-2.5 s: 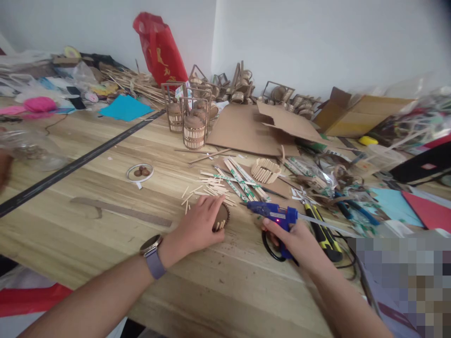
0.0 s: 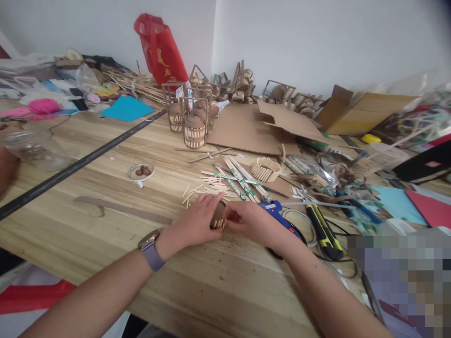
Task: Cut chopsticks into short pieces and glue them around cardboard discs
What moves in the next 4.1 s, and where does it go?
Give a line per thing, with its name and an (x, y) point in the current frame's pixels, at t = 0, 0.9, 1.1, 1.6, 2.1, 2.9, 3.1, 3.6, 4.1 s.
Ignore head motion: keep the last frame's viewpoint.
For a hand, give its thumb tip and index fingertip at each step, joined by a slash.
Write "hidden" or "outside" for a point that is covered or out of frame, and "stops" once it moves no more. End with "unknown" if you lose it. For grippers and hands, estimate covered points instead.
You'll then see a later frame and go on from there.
blue hot glue gun: (273, 209) (273, 209) (273, 209) (273, 209) (269, 210) (284, 198) (275, 209) (261, 220) (256, 224)
right hand: (229, 222)/(227, 225) (227, 221)/(224, 223) (227, 221)/(224, 224) (257, 207)/(260, 214) (272, 219)/(275, 219) (274, 211)/(277, 217) (261, 224)/(262, 226) (251, 231)/(245, 224) (247, 234)/(240, 225)

